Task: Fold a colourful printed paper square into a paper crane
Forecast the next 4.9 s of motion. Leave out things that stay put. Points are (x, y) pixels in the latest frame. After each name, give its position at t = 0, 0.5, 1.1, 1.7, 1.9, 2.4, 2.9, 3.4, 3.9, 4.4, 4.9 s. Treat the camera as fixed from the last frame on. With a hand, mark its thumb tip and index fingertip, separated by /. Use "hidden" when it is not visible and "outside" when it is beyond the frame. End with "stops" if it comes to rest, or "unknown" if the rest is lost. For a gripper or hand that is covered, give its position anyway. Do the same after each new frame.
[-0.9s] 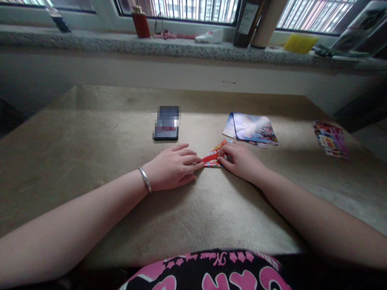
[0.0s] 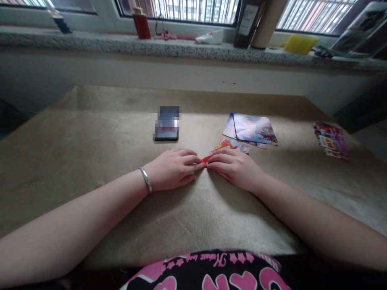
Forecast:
colourful printed paper square with red back: (220, 151) (220, 152) (220, 153) (220, 152) (219, 152) (218, 151) (215, 153) (215, 153) (215, 154) (215, 154) (210, 152)
left hand: (196, 176)/(206, 166) (193, 175)/(204, 169) (192, 176)/(200, 172) (194, 173)/(199, 171) (195, 173)/(199, 171) (192, 173)/(200, 171) (192, 173)/(201, 172) (193, 173)/(198, 171) (185, 174)/(196, 176) (188, 172)/(199, 170) (192, 173)/(197, 174)
right hand: (213, 170)/(206, 170) (213, 168)/(207, 171) (214, 169)/(208, 171) (214, 169)/(204, 169) (214, 169)/(204, 168) (210, 168)/(204, 163) (208, 164)/(211, 164) (208, 164)/(211, 164) (208, 165)/(211, 165) (207, 165)/(210, 164) (209, 168)/(206, 167)

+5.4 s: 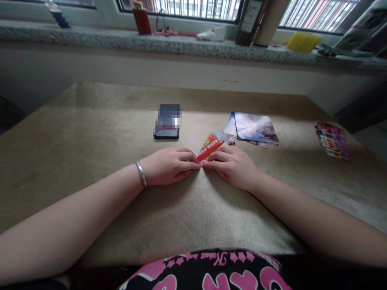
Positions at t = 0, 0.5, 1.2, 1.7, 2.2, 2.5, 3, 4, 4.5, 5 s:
right hand: (211, 167)/(203, 167) (212, 167)/(202, 167) (217, 166)/(208, 165) (213, 167)/(203, 165) (215, 166)/(203, 165) (218, 165)/(209, 165) (226, 162)/(215, 164) (240, 159)/(227, 165) (243, 158)/(231, 165) (243, 158)/(234, 165)

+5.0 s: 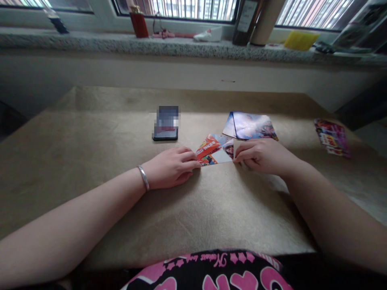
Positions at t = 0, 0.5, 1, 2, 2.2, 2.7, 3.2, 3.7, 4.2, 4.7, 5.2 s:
colourful printed paper square with red back: (211, 151) (211, 150) (211, 150) (212, 151) (212, 151) (212, 152) (212, 152) (212, 152) (212, 153) (208, 155) (207, 157)
left hand: (193, 171)/(202, 168) (193, 171)/(202, 167) (191, 172)/(200, 168) (179, 170)/(190, 175) (177, 171)/(188, 175) (179, 171)/(180, 178) (182, 168)/(192, 175) (186, 167)/(186, 176) (191, 165)/(194, 168) (195, 167)/(203, 149) (197, 169)/(203, 153)
right hand: (244, 158)/(236, 165) (228, 163)/(217, 164) (223, 167)/(211, 166) (226, 168)/(213, 167) (226, 168)/(214, 167) (227, 168)/(214, 167) (226, 168)/(214, 167) (241, 159)/(233, 165) (230, 158)/(224, 151) (224, 156)/(213, 146) (222, 159)/(211, 145)

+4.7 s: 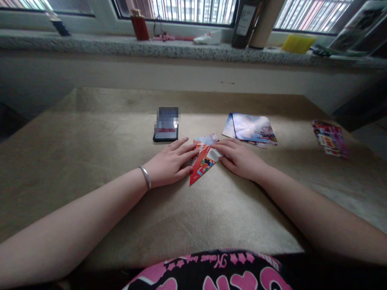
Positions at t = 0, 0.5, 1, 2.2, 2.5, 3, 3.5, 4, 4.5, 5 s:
colourful printed paper square with red back: (205, 156) (204, 159) (202, 161) (205, 162) (205, 162) (206, 161) (208, 159) (207, 156) (208, 152) (205, 148)
left hand: (193, 168)/(201, 150) (195, 170)/(200, 154) (198, 173)/(198, 153) (195, 168)/(203, 144) (195, 172)/(208, 164) (191, 164)/(199, 156) (188, 163)/(191, 158) (183, 161)/(186, 158) (184, 160)/(183, 162) (187, 153)/(188, 143)
right hand: (221, 158)/(210, 147) (219, 160)/(208, 147) (213, 166)/(207, 146) (221, 169)/(213, 166) (221, 169)/(211, 163) (224, 165)/(216, 164) (229, 174)/(222, 164) (232, 165)/(226, 165) (238, 164)/(233, 167) (220, 158)/(224, 154)

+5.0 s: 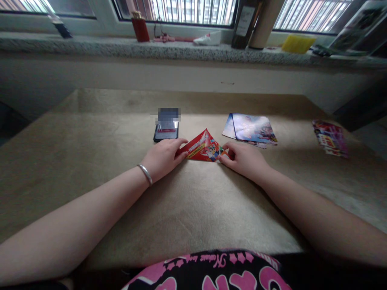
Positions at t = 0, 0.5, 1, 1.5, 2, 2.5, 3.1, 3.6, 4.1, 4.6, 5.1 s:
left hand: (187, 153)/(187, 143) (182, 153)/(187, 149) (186, 152)/(186, 147) (189, 160)/(194, 162) (189, 165)/(198, 164) (193, 168)/(196, 166) (196, 175)/(192, 167) (191, 161)/(186, 168) (189, 159)/(185, 160) (191, 161)/(189, 162) (194, 166)/(192, 161)
right hand: (219, 157)/(223, 154) (225, 158)/(222, 152) (227, 153)/(227, 155) (227, 166)/(224, 167) (222, 168)/(220, 170) (221, 167)/(220, 168) (219, 165)/(217, 166) (216, 169)/(215, 167) (216, 165)/(209, 163) (215, 165)/(208, 161) (215, 163)/(207, 159)

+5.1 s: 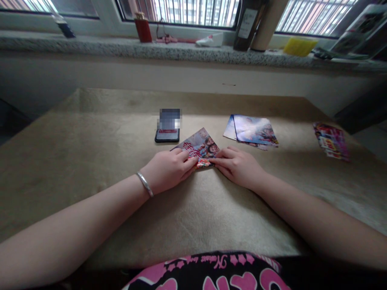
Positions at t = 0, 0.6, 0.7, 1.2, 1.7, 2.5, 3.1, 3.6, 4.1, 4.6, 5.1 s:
left hand: (195, 168)/(193, 163) (194, 169)/(192, 162) (194, 169)/(191, 164) (194, 169)/(193, 162) (195, 168)/(194, 163) (197, 174)/(203, 161) (200, 179)/(204, 161) (200, 179)/(205, 162) (200, 180)/(209, 165) stops
right hand: (217, 165)/(209, 161) (217, 165)/(209, 160) (216, 165)/(208, 160) (216, 164)/(208, 160) (216, 165)/(212, 164) (222, 163)/(219, 165) (220, 165)/(214, 166) (221, 164)/(216, 166) (222, 164)/(215, 165) (220, 166)/(212, 167) (228, 165)/(216, 167)

